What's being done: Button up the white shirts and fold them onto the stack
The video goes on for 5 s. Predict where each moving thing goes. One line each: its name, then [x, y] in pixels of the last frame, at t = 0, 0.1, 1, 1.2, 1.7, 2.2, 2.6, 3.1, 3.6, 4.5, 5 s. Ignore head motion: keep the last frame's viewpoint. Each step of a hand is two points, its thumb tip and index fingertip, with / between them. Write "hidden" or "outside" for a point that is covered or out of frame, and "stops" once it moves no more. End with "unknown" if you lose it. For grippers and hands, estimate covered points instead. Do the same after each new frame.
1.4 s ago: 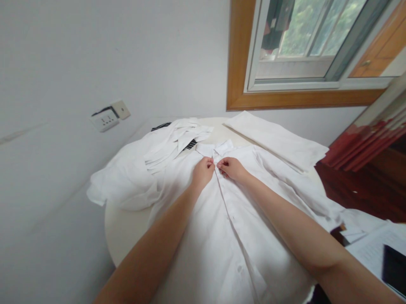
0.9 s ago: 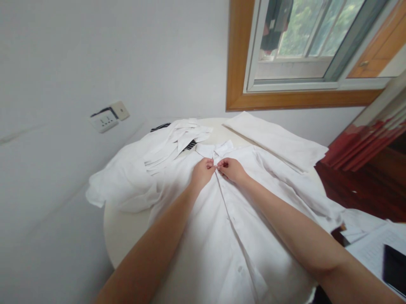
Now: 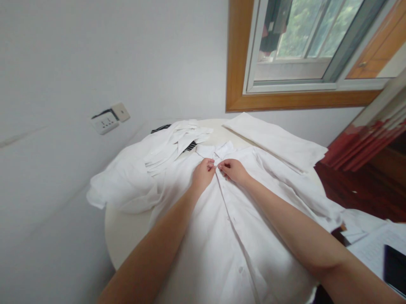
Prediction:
left hand: [214, 168]/[214, 162] [213, 168]/[213, 161] [212, 166]/[213, 158] [214, 164]/[213, 156] [213, 170]/[215, 162] [214, 169]/[216, 161] [210, 168]/[216, 161] [215, 180]/[217, 178] [218, 184]/[220, 182] [221, 182]/[221, 185] [221, 182]/[220, 186]
right hand: [220, 167]/[219, 171] [220, 167]/[218, 170] [226, 166]/[230, 156] [226, 163]/[229, 154] [230, 164]/[232, 155] [220, 173]/[220, 162] [226, 167]/[223, 160] [221, 189]/[223, 179] [227, 186]/[227, 186] [225, 182]/[227, 182] [224, 183]/[226, 182]

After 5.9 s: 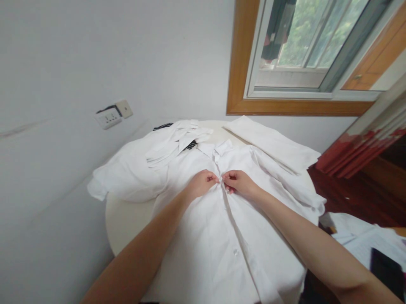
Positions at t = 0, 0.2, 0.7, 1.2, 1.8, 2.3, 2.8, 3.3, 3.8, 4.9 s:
left hand: [217, 181]/[218, 183] [217, 180]/[218, 183] [215, 180]/[216, 186] [217, 178]/[217, 185] [215, 180]/[218, 183] [214, 179]/[215, 187] [215, 179]/[216, 185] [218, 180]/[216, 185] [209, 172]/[211, 168] [210, 165]/[211, 161]
right hand: [222, 182]/[222, 181] [222, 181]/[221, 181] [220, 182]/[221, 181] [221, 181]/[220, 183] [221, 181]/[221, 183] [220, 177]/[224, 183] [221, 177]/[223, 182] [220, 176]/[225, 183] [224, 173]/[225, 179] [224, 171]/[226, 164]

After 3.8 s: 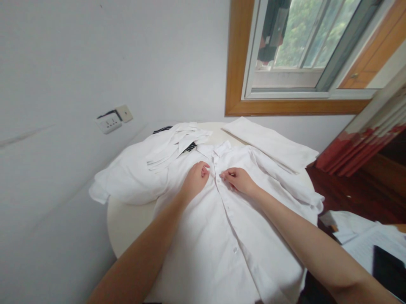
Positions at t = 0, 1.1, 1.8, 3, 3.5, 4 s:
left hand: [208, 173]/[210, 169] [209, 166]/[210, 162] [209, 157]/[208, 158] [208, 163]/[204, 154] [209, 166]/[205, 157] [213, 180]/[207, 169]
right hand: [223, 174]/[224, 180] [223, 172]/[225, 165] [214, 168]/[217, 158] [217, 164]/[224, 156] [234, 170]/[236, 160] [223, 184]/[225, 171]

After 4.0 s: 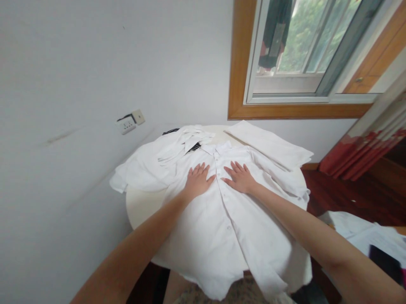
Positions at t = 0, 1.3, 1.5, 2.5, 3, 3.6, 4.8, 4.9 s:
white button-up shirt: [223, 199] [222, 192] [223, 193] [225, 189] stops
left hand: [215, 176]/[209, 166] [214, 179]/[216, 173] [213, 181]/[216, 177] [221, 190]/[222, 188] [221, 190]/[221, 191] stops
right hand: [223, 179]/[225, 168] [223, 181]/[223, 180] [218, 193]/[223, 188] [227, 190]/[226, 190] [227, 189]/[227, 189] [225, 188]/[225, 187] [223, 190]/[222, 188] [222, 190]/[222, 188]

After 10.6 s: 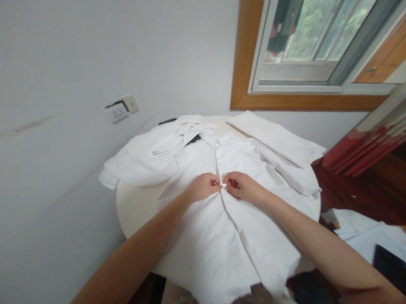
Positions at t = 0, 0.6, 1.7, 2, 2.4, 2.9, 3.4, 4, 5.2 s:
left hand: [222, 187]/[218, 190] [218, 181]/[218, 185] [217, 172]/[213, 159] [215, 168]/[213, 158] [220, 190]/[219, 193] [228, 207]/[229, 204] [228, 204]/[227, 204] [227, 203]/[224, 210] [229, 204]/[228, 210]
right hand: [229, 189]/[226, 188] [231, 189]/[228, 190] [229, 173]/[232, 160] [229, 170]/[231, 160] [231, 192]/[231, 194] [235, 205]/[237, 207] [235, 207]/[237, 208] [234, 206]/[234, 203] [234, 204]/[229, 204]

